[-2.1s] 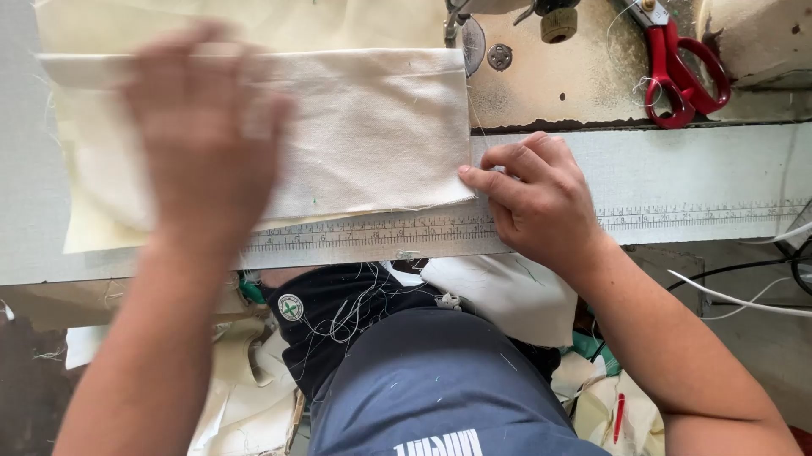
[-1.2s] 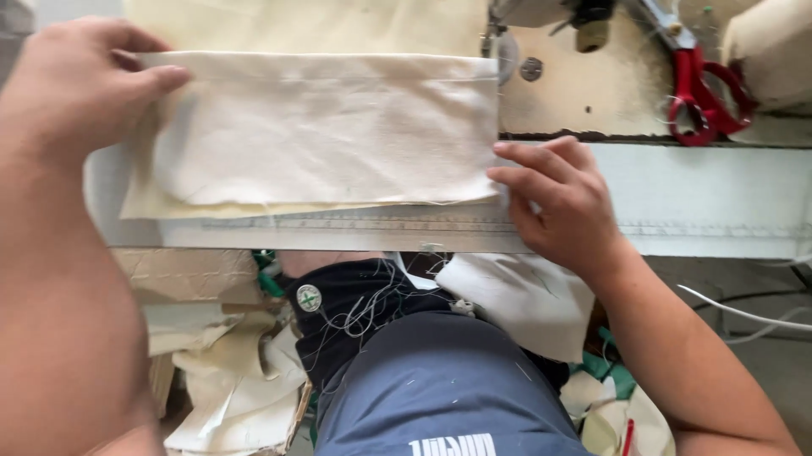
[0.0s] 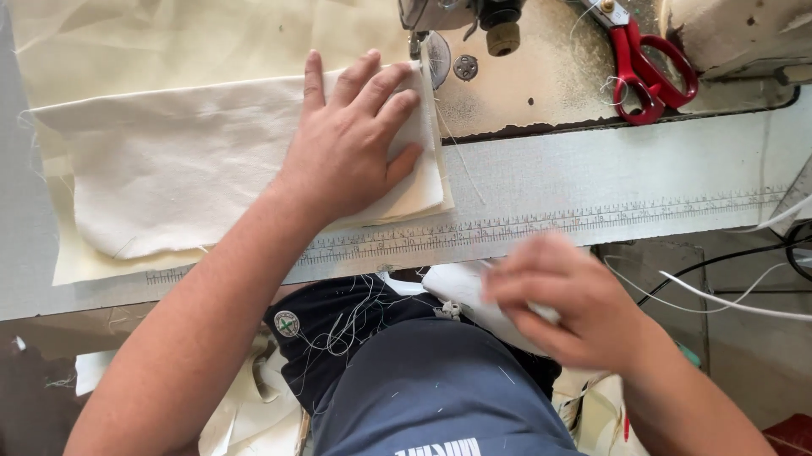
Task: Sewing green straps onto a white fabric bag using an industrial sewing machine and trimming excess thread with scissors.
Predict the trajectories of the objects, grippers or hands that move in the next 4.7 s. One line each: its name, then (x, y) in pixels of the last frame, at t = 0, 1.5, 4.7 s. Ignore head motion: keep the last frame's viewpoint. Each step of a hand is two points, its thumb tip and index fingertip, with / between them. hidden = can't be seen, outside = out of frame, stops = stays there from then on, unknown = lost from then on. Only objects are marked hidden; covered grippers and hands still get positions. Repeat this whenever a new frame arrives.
cream and white fabric bag with green straps: (228, 108) (224, 80) (75, 103)
left hand: (421, 148)/(413, 98) (425, 192)/(412, 93) (314, 74)/outside
right hand: (506, 303)/(484, 302) (712, 86)/(730, 78) (643, 113)/(655, 87)

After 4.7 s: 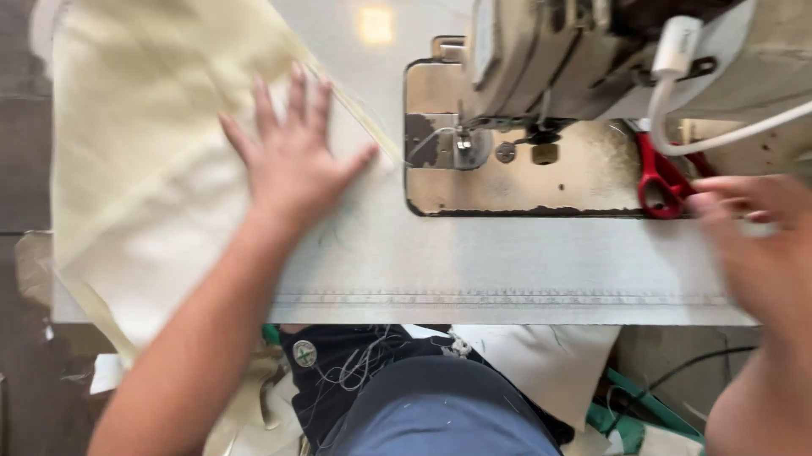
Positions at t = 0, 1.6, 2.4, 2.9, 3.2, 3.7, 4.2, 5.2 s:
cream and white fabric bag with green straps: (190, 152) (186, 237) (107, 294) (284, 316) (324, 280) (318, 299) (327, 292) (335, 301)
red-handled scissors: (653, 149) (409, 253) (677, 173) stops
left hand: (380, 145)/(324, 75) (383, 272)/(320, 214) (280, 329)/(254, 332) (95, 159)/(125, 150) (215, 173)/(188, 169) (251, 181)/(247, 144) (289, 184)/(276, 128) (352, 249)/(316, 186)
right hand: (667, 206)/(679, 183) (419, 284)/(452, 301) (470, 242)/(464, 193) (480, 138)/(489, 133) (589, 132)/(588, 141) (318, 293)/(311, 229) (455, 393)/(445, 353) (424, 323)/(405, 283)

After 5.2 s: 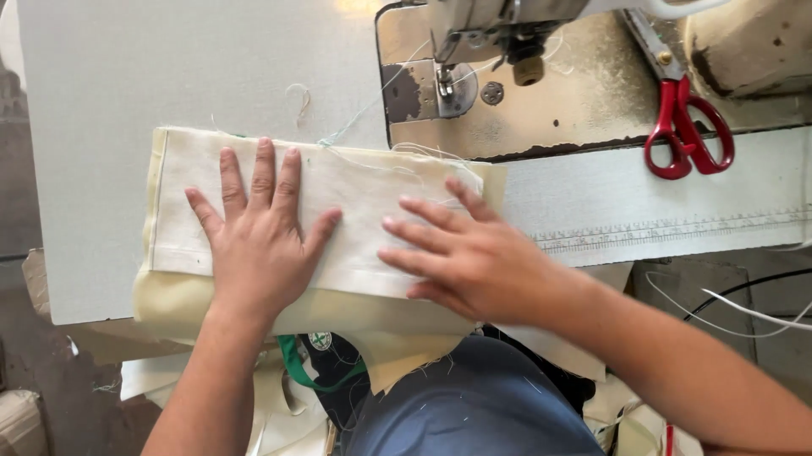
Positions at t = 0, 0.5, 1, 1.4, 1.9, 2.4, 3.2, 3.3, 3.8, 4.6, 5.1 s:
cream and white fabric bag with green straps: (324, 266) (315, 246) (315, 238) (313, 236) (317, 235) (322, 235) (319, 237) (316, 237) (297, 213) (295, 207) (299, 202)
left hand: (335, 212)/(290, 151) (345, 216)/(298, 141) (348, 217)/(301, 140) (350, 221)/(300, 137) (351, 221)/(302, 137) (351, 220)/(301, 139) (455, 251)/(454, 187) (458, 253)/(455, 182) (441, 182)/(423, 110) (447, 173)/(426, 91) (458, 182)/(437, 119)
right hand: (416, 276)/(393, 239) (466, 217)/(490, 196) (469, 184)/(491, 171) (475, 184)/(496, 165) (473, 181)/(494, 159) (469, 206)/(481, 168) (486, 235)/(498, 171) (470, 251)/(479, 192) (443, 183)/(436, 123) (772, 123)/(807, 95) (512, 307)/(516, 308)

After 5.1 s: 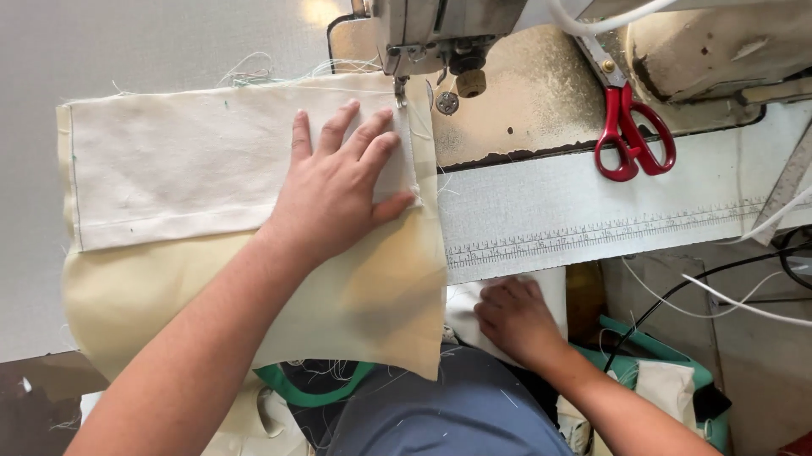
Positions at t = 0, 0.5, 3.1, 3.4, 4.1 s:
cream and white fabric bag with green straps: (254, 228) (253, 235) (175, 133) (171, 213) (187, 277)
red-handled scissors: (618, 94) (618, 94) (618, 94) (618, 94) (603, 148)
left hand: (416, 200)/(393, 139) (409, 207)/(388, 138) (351, 98)/(307, 17) (340, 159)/(279, 76) (380, 248)/(329, 158)
right hand: (482, 318)/(486, 318) (704, 107)/(745, 86) unknown

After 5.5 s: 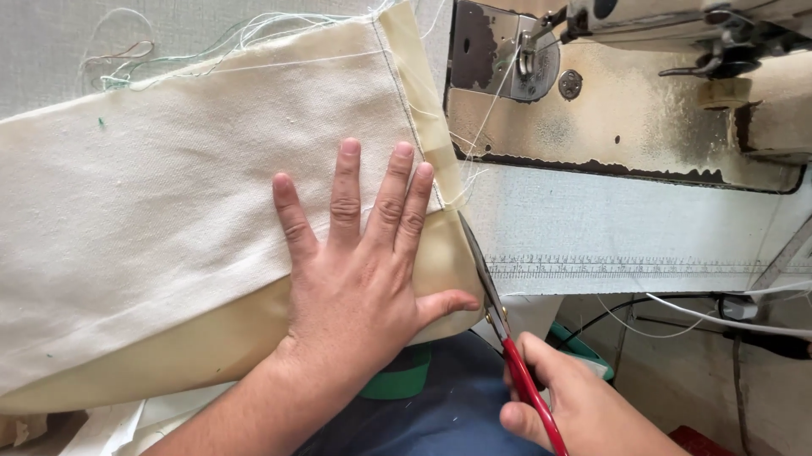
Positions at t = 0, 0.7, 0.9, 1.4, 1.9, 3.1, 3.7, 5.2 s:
cream and white fabric bag with green straps: (228, 241) (232, 248) (228, 254) (233, 293) (231, 272) (74, 178) (35, 207) (26, 209)
red-handled scissors: (507, 339) (491, 316) (490, 317) (481, 325) (472, 292) (527, 297) (535, 210) (422, 207)
left hand: (480, 311)/(431, 160) (489, 336)/(428, 187) (467, 260)/(403, 121) (450, 279)/(396, 139) (447, 276)/(395, 140) (350, 275)/(391, 107) (254, 213)/(101, 71) (330, 336)/(351, 238)
right hand: (495, 409)/(506, 394) (483, 383)/(498, 375) (488, 385)/(510, 386) (477, 392)/(487, 382) (472, 366)/(478, 358) (532, 360)/(541, 351) (530, 243)/(544, 272) (442, 266)/(481, 253)

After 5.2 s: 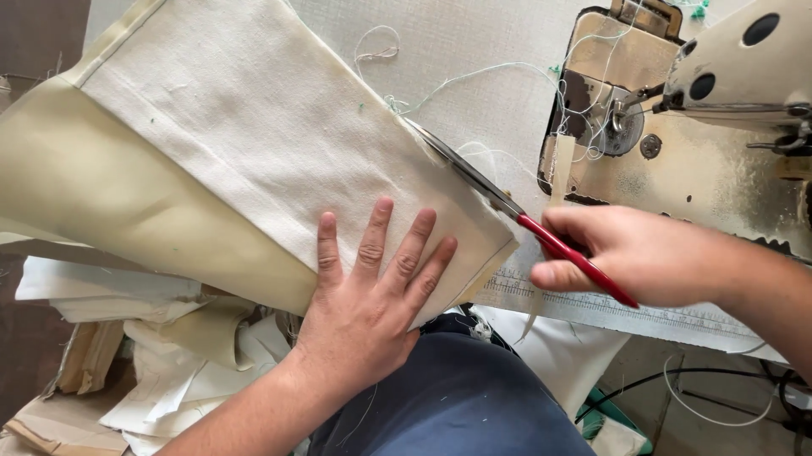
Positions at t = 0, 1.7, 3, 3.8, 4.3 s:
cream and white fabric bag with green straps: (235, 177) hidden (394, 183) (417, 198) (424, 182)
red-handled scissors: (523, 220) (804, 224) stops
narrow cream fabric strip: (558, 184) (605, 286) (704, 218) stops
right hand: (527, 273)/(558, 271) (587, 233)/(582, 203) (658, 306)/(653, 327) (516, 339)/(515, 285) (506, 336)/(490, 312)

